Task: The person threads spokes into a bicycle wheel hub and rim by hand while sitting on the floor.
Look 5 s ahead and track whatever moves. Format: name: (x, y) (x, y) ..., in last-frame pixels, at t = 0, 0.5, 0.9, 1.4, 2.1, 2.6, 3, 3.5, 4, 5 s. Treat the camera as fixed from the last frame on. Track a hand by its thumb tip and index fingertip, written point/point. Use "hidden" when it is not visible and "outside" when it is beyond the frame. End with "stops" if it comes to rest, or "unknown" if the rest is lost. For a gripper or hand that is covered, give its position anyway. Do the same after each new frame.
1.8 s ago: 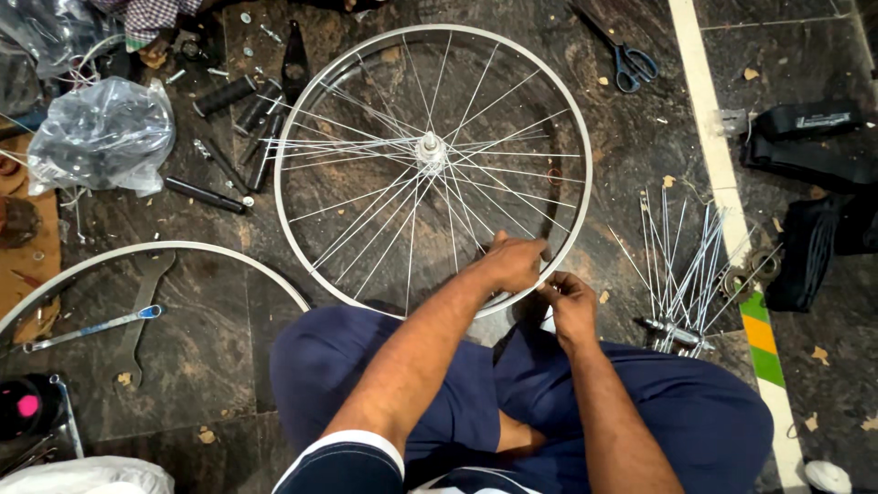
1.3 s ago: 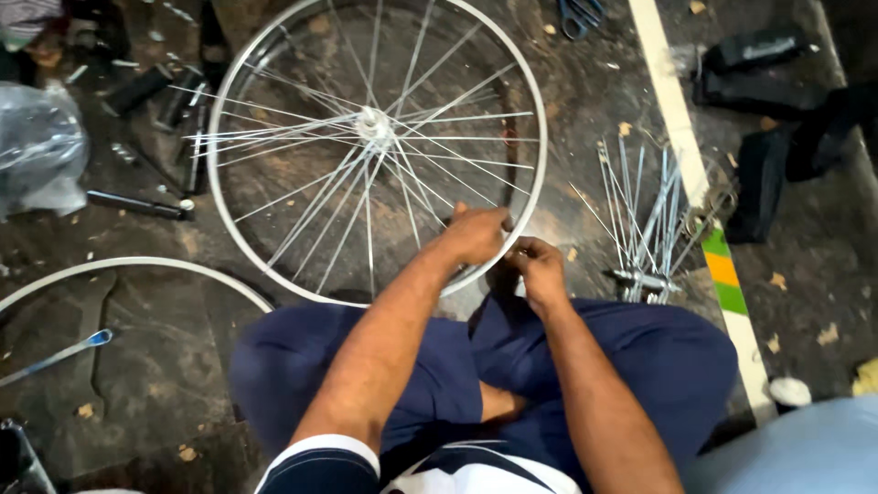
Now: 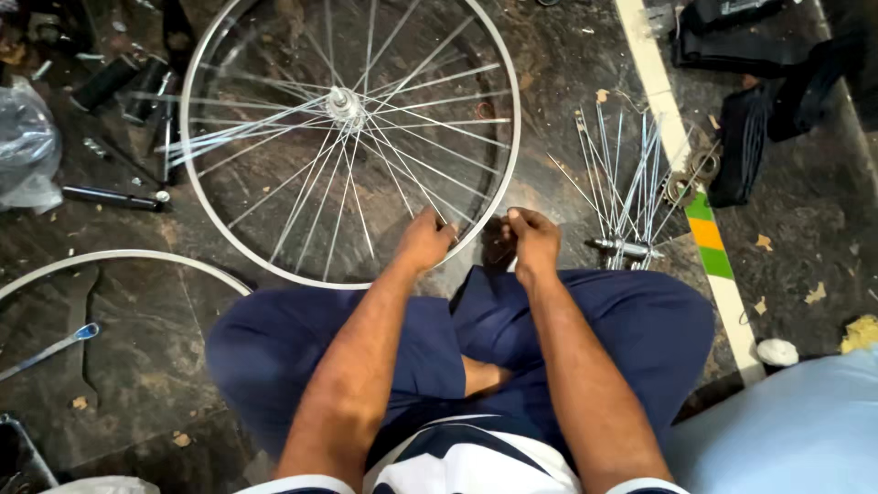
left hand: (453, 226)/(440, 221) (472, 198)/(457, 192) (471, 197)/(455, 193) (470, 196)/(454, 191) (479, 208)/(457, 198) (481, 204)/(460, 195) (480, 203)/(453, 196) (472, 220)/(470, 207) (469, 217)/(462, 209) (482, 209)/(472, 205)
right hand: (512, 212)/(508, 211) (500, 219)/(499, 223) (491, 214)/(490, 208) (483, 220)/(486, 215) (485, 219)/(484, 218) (486, 219)/(486, 218) (483, 221)/(484, 218) (481, 229)/(483, 220) (477, 232)/(481, 216) (484, 226)/(489, 209)

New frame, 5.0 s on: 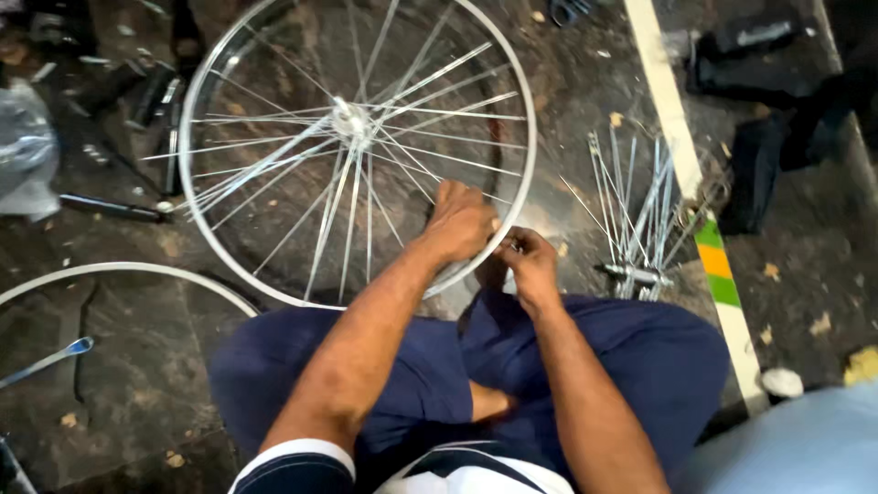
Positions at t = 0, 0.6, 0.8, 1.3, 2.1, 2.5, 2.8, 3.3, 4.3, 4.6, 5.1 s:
silver spoked bicycle wheel: (358, 141) (360, 137) (360, 136) (350, 151) (350, 151) (353, 149) (356, 150) (349, 147) (340, 135) (339, 141) (336, 141)
left hand: (497, 235)/(487, 229) (500, 217)/(493, 214) (499, 216)/(492, 216) (411, 179)/(398, 167) (303, 142)/(303, 141) (349, 203)/(342, 210) (432, 229)/(425, 233) (449, 224)/(433, 209) (463, 194)/(450, 197) stops
right hand: (498, 250)/(503, 233) (493, 253)/(500, 226) (492, 251)/(500, 224) (492, 230)/(484, 241) (484, 235)/(480, 247) (482, 232)/(476, 240) (480, 236)/(475, 247) (471, 245)/(476, 239) (495, 224)/(489, 219) (499, 218)/(497, 216) (489, 220)/(490, 214)

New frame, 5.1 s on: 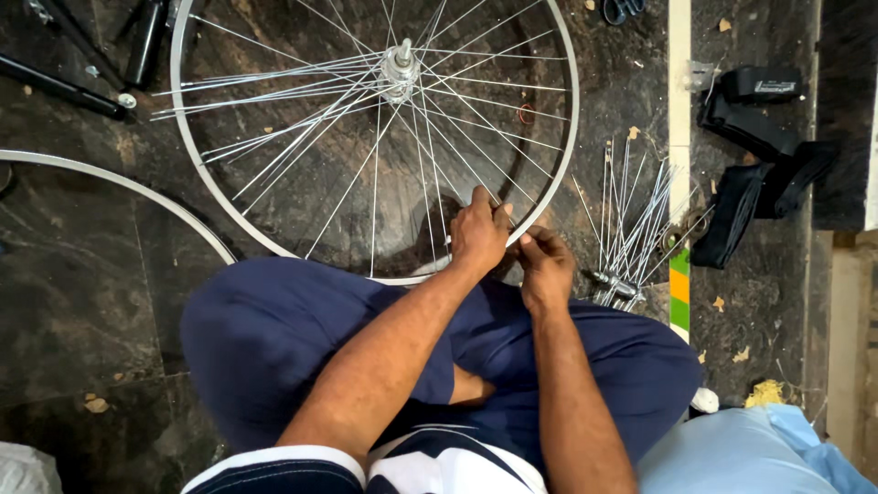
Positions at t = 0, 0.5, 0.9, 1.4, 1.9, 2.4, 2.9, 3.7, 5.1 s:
silver spoked bicycle wheel: (375, 99) (378, 99) (377, 99) (376, 97) (375, 93) (394, 86) (403, 79) stops
left hand: (508, 206)/(490, 203) (509, 207)/(489, 203) (510, 206)/(490, 205) (506, 201)/(488, 202) (509, 203)/(489, 203) (512, 236)/(513, 224) (516, 227)/(506, 224) (516, 228)/(508, 222) (520, 220)/(511, 216)

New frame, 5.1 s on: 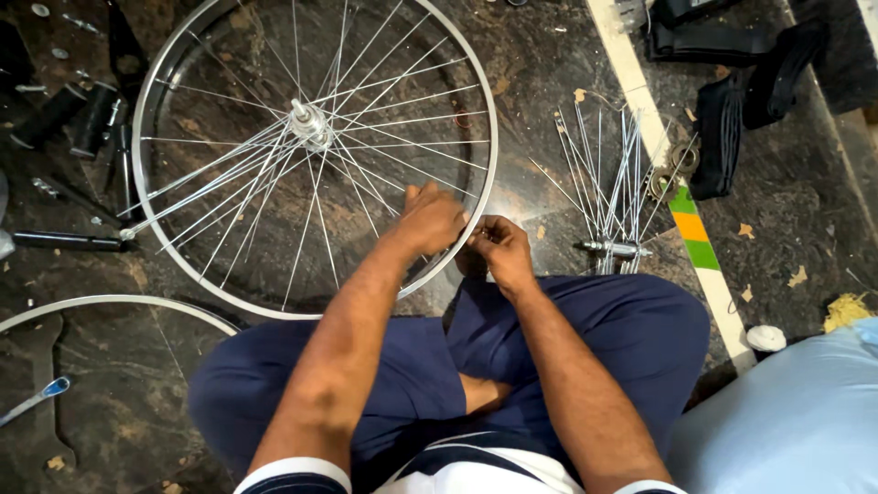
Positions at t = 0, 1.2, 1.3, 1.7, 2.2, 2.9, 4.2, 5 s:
silver spoked bicycle wheel: (316, 145) (296, 155) (288, 157) (294, 162) (293, 161) (294, 158) (292, 158) (286, 150)
left hand: (464, 221)/(458, 220) (436, 232)/(424, 228) (435, 225)/(422, 222) (442, 223)/(428, 220) (441, 220)/(425, 219) (444, 225)/(428, 215) (451, 230)/(443, 204) (450, 238)/(446, 217)
right hand: (472, 240)/(471, 227) (468, 240)/(468, 237) (464, 248)/(462, 241) (460, 240)/(472, 233) (453, 242)/(464, 237) (453, 239)/(457, 232) (455, 235)/(456, 228) (450, 240)/(451, 235)

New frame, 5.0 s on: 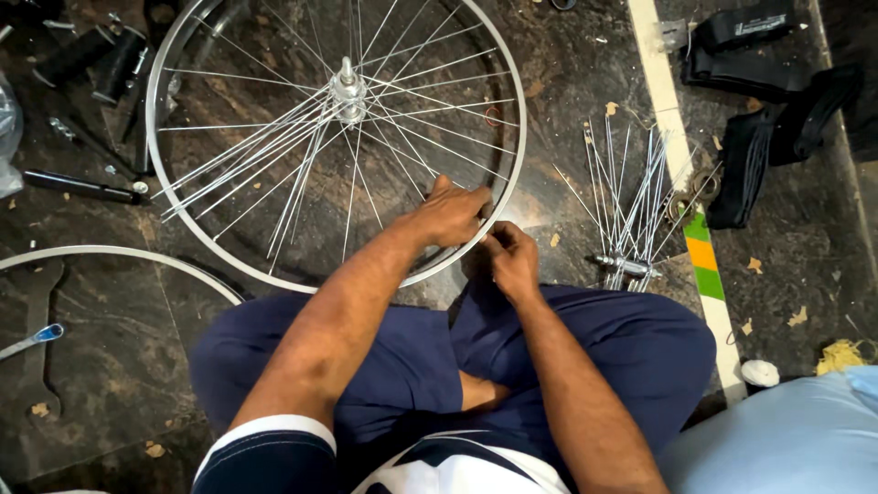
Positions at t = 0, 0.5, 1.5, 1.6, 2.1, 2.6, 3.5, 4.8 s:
silver spoked bicycle wheel: (336, 119) (345, 123) (351, 134) (352, 131) (347, 131) (343, 120) (333, 117) (331, 125)
left hand: (485, 235)/(484, 214) (478, 225)/(487, 213) (476, 231)/(472, 228) (476, 230)/(469, 227) (478, 224)/(469, 224) (477, 224)/(471, 217) stops

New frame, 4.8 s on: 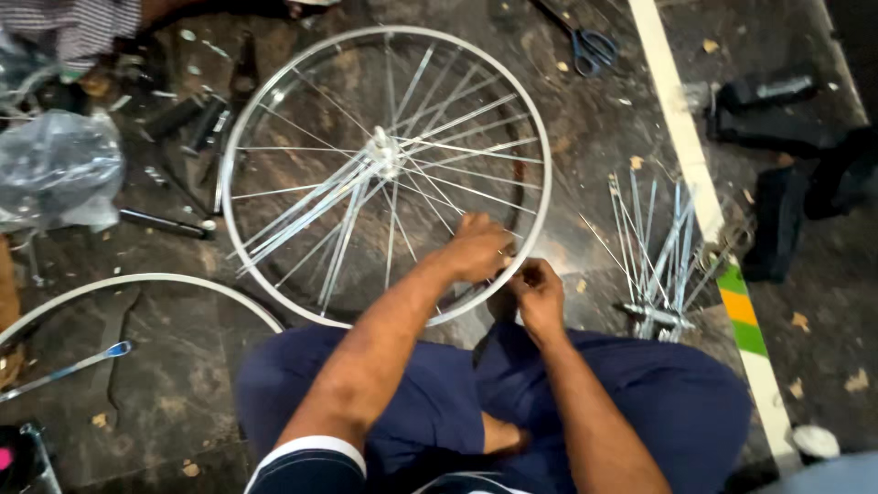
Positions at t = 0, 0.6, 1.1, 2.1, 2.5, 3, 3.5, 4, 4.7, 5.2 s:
silver spoked bicycle wheel: (386, 176) (392, 175) (393, 179) (391, 170) (391, 170) (390, 170) (389, 172) (386, 169) (364, 156) (355, 156)
left hand: (509, 261)/(505, 255) (451, 190)/(445, 183) (370, 172)/(369, 163) (367, 194)/(360, 188) (363, 193)/(360, 189) (411, 240)/(383, 206) (418, 265)/(391, 235) (404, 241)/(404, 244) (469, 237)/(458, 239) (473, 225)/(466, 226)
right hand: (512, 276)/(516, 268) (491, 274)/(491, 281) (482, 270)/(485, 276) (480, 270)/(486, 275) (472, 273)/(483, 275) (478, 266)/(486, 269) (476, 268)/(484, 269) (474, 269)/(483, 271) (496, 277)/(491, 267) (504, 250)/(502, 257)

